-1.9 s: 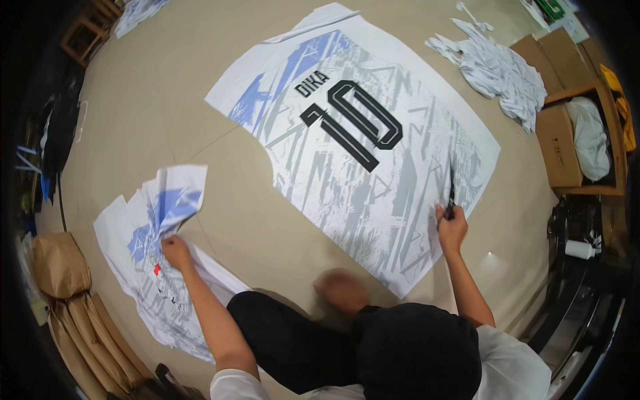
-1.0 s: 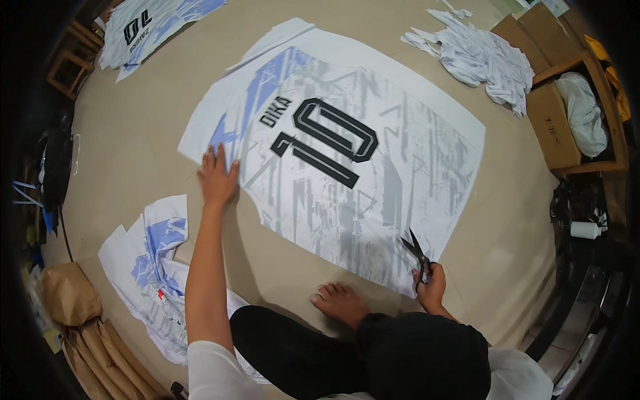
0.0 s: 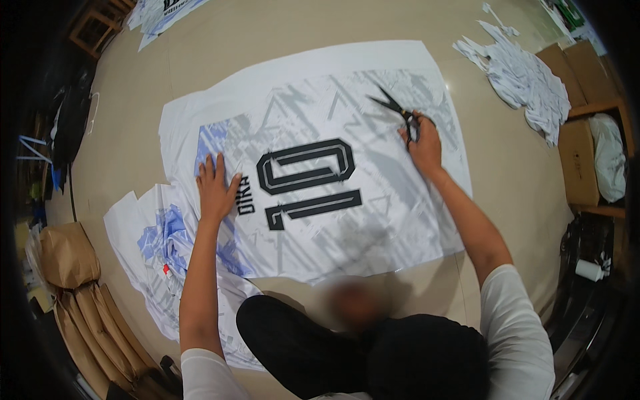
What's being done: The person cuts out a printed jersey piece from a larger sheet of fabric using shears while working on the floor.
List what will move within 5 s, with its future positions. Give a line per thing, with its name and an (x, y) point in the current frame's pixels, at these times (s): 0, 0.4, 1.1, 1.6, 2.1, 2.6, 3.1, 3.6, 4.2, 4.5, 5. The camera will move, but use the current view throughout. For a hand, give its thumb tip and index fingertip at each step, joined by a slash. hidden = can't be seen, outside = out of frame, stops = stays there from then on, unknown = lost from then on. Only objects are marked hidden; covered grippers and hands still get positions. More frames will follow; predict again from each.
black fabric shears: (401, 111) (422, 37) (431, 107) (358, 252) (343, 249) (336, 250) (343, 255) (410, 160) (344, 251) (335, 254) (319, 245)
jersey back panel printed DIKA 10: (315, 172) (330, 101) (330, 101) (338, 97) (327, 104) (319, 112) (313, 114) stops
left hand: (239, 176)/(219, 154) (257, 111)/(241, 96) (263, 193)/(236, 176) (265, 224)/(256, 229) (260, 228)/(265, 230) (279, 223)/(284, 229) (274, 202)/(253, 183) (265, 218)/(237, 203) (266, 225)/(267, 230) (271, 219)/(281, 227) (285, 221)/(292, 229)
right hand: (401, 130)/(416, 117) (407, 53)/(425, 53) (422, 125)/(440, 123) (356, 273)/(367, 280) (343, 270)/(359, 278) (338, 270)/(351, 278) (344, 278)/(358, 283) (407, 182)/(423, 173) (346, 273)/(360, 279) (337, 273)/(351, 283) (320, 266)/(340, 274)

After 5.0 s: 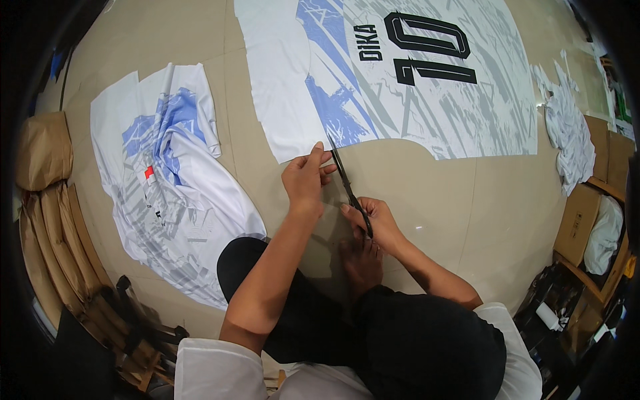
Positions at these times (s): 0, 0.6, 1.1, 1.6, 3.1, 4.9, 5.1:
black fabric shears: (347, 184) (342, 174) (341, 174) (341, 174) (341, 174) (336, 157) (335, 154)
right hand: (342, 207)/(358, 223) (335, 199)/(353, 213) (339, 196)/(350, 213) (335, 197)/(351, 212) (336, 201)/(351, 216) (332, 182)/(345, 192) (333, 180)/(343, 189)

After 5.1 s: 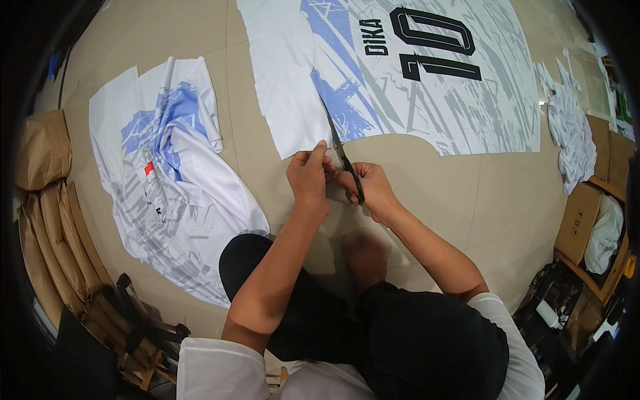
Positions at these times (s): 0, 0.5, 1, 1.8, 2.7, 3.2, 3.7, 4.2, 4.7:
black fabric shears: (339, 149) (340, 145) (339, 144) (338, 138) (335, 132) (332, 123) (332, 122) (330, 115) (328, 113)
right hand: (337, 175)/(347, 185) (338, 173)/(350, 181) (337, 173)/(348, 181) (335, 168)/(349, 177) (332, 160)/(345, 167) (327, 149)/(338, 158) (327, 150)/(338, 158) (327, 142)/(337, 150) (324, 141)/(337, 149)

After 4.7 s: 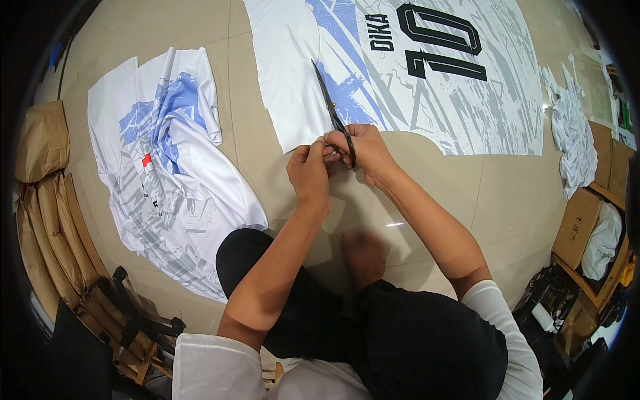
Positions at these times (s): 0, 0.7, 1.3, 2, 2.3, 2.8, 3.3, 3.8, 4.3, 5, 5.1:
black fabric shears: (331, 107) (464, 105) (498, 112) (513, 127) (506, 103) (505, 94) (383, 205) (352, 216) (356, 205) (359, 200) (359, 200)
jersey back panel printed DIKA 10: (408, 44) (407, 41) (418, 50) (428, 83) (430, 85) (425, 87) (429, 90) stops
left hand: (319, 139)/(325, 145) (241, 104)/(233, 107) (310, 105)/(305, 72) (329, 106)/(315, 67) (308, 87)/(288, 55) (307, 101)/(287, 69) (346, 183)/(342, 165) (343, 177)/(334, 171) stops
right hand: (326, 136)/(339, 144) (446, 120)/(456, 127) (485, 125)/(501, 130) (500, 138)/(514, 143) (494, 112)/(508, 119) (490, 104)/(505, 111) (372, 230)/(368, 245) (343, 234)/(345, 254) (344, 224)/(346, 241) (348, 220)/(353, 239) (348, 219)/(352, 239)

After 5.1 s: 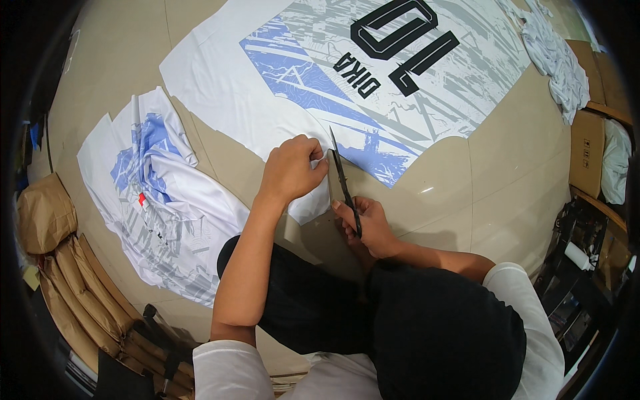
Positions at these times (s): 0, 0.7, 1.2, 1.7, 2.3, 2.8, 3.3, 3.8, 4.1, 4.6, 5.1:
black fabric shears: (342, 179) (344, 179) (347, 177) (349, 177) (352, 176) (349, 167) (349, 162) (351, 161) (353, 160) (354, 161) (347, 150)
right hand: (335, 201)/(347, 220) (336, 203)/(347, 217) (343, 206)/(351, 217) (347, 205)/(357, 216) (350, 205)/(361, 215) (350, 197)/(362, 207) (350, 190)/(363, 199) (355, 191)/(365, 196) (357, 190)/(368, 196) (358, 188)/(372, 196) (352, 179)/(370, 185)

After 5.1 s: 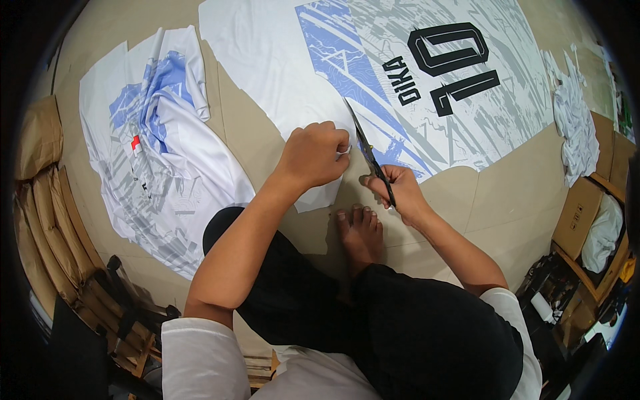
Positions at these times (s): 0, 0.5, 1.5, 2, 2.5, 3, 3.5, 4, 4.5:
black fabric shears: (367, 149) (368, 148) (369, 142) (367, 136) (368, 136) (367, 127) (367, 125) (366, 118) (367, 113)
right hand: (364, 179)/(379, 190) (368, 179)/(381, 189) (366, 173)/(381, 183) (366, 169)/(383, 178) (369, 169)/(383, 178) (368, 161)/(381, 170) (371, 160)/(388, 168) (371, 152)/(392, 159) (374, 147)/(394, 153)

